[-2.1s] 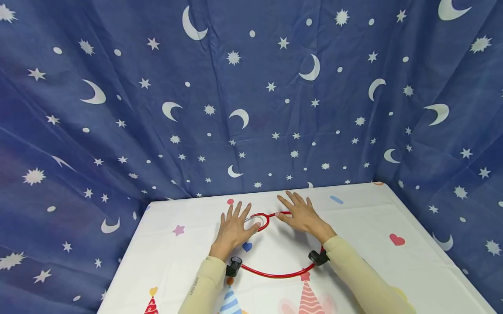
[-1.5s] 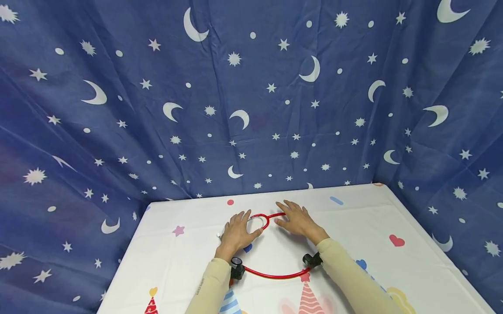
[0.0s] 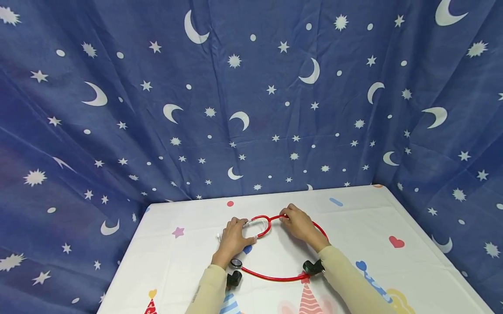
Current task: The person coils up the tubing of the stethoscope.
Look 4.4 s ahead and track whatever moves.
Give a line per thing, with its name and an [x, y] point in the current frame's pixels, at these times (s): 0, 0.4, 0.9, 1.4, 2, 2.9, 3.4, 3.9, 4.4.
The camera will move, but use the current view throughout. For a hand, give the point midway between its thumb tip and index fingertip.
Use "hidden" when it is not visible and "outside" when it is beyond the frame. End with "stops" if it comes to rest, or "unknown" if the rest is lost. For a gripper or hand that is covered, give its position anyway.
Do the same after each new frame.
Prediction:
red stethoscope: [270, 220] [269, 217] [272, 216] [275, 218] [275, 218] [281, 222] [286, 228] [290, 233] [295, 238]
left hand: [251, 231] [250, 230] [252, 231] [254, 231] [250, 231] [255, 233] [261, 239] [267, 243] [271, 248]
right hand: [279, 218] [279, 216] [282, 215] [285, 216] [298, 214] [298, 207] [290, 211] [282, 215] [278, 222]

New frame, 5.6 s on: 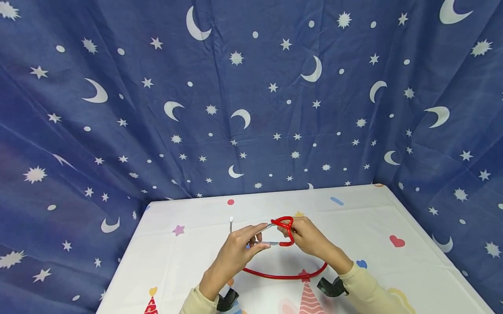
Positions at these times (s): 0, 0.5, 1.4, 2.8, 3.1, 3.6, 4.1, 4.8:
red stethoscope: [289, 227] [282, 219] [272, 210] [273, 211] [273, 212] [277, 212] [281, 218] [283, 225]
left hand: [268, 235] [264, 230] [255, 222] [254, 222] [255, 222] [257, 222] [262, 228] [265, 233]
right hand: [281, 232] [278, 234] [273, 239] [277, 246] [279, 244] [281, 238] [282, 232] [284, 231]

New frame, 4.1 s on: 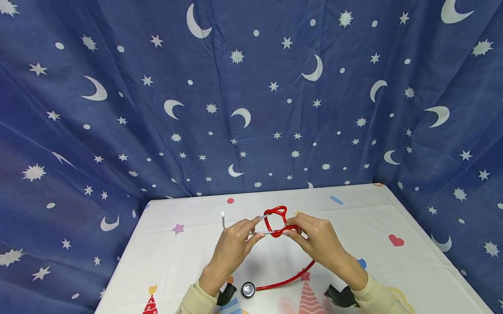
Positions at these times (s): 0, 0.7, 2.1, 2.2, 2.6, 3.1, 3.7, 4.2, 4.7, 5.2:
red stethoscope: [281, 217] [284, 225] [297, 244] [297, 241] [293, 232] [289, 231] [277, 216] [265, 208] [264, 208] [259, 206]
left hand: [262, 227] [265, 232] [277, 248] [277, 249] [275, 240] [274, 241] [265, 227] [254, 218] [253, 218] [248, 216]
right hand: [282, 231] [285, 230] [286, 228] [285, 227] [282, 222] [282, 224] [280, 234] [274, 231] [272, 236] [271, 242]

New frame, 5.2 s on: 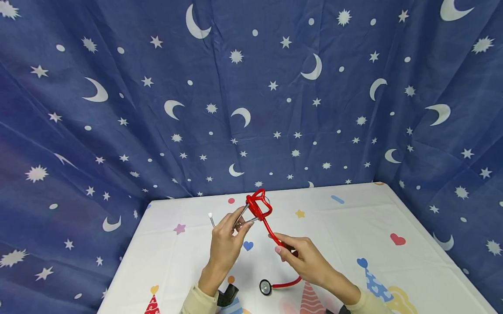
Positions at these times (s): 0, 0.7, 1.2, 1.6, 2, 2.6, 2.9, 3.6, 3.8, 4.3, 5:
red stethoscope: [259, 205] [242, 195] [250, 202] [255, 206] [264, 214] [274, 225] [280, 234] [287, 244] [288, 247] [291, 252] [276, 230]
left hand: [248, 216] [232, 207] [238, 213] [243, 217] [250, 223] [261, 232] [265, 238] [273, 245] [274, 249] [275, 253] [263, 236]
right hand: [271, 242] [273, 251] [279, 249] [283, 245] [288, 240] [290, 231] [290, 228] stops

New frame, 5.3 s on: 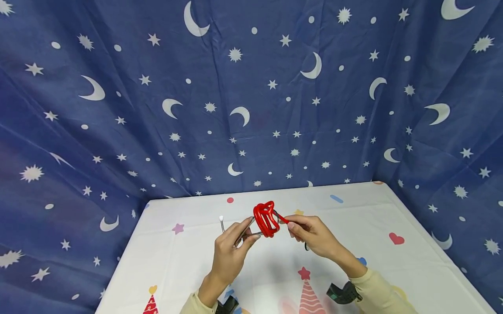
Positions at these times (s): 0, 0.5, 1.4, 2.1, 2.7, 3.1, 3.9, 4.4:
red stethoscope: [266, 218] [255, 207] [255, 207] [258, 212] [259, 212] [262, 214] [266, 218] [267, 217]
left hand: [255, 228] [247, 219] [245, 218] [247, 221] [249, 222] [252, 224] [255, 226] [255, 226]
right hand: [285, 225] [283, 227] [277, 239] [274, 248] [271, 251] [273, 254] [285, 251] [285, 249]

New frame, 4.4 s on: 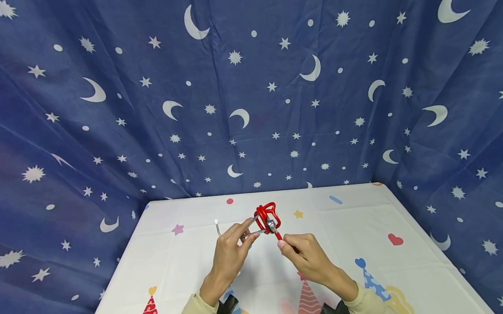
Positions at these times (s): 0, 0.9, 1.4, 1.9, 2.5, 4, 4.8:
right hand: [284, 250] [284, 246] [287, 244] [288, 243] [282, 239] [283, 226] [280, 220]

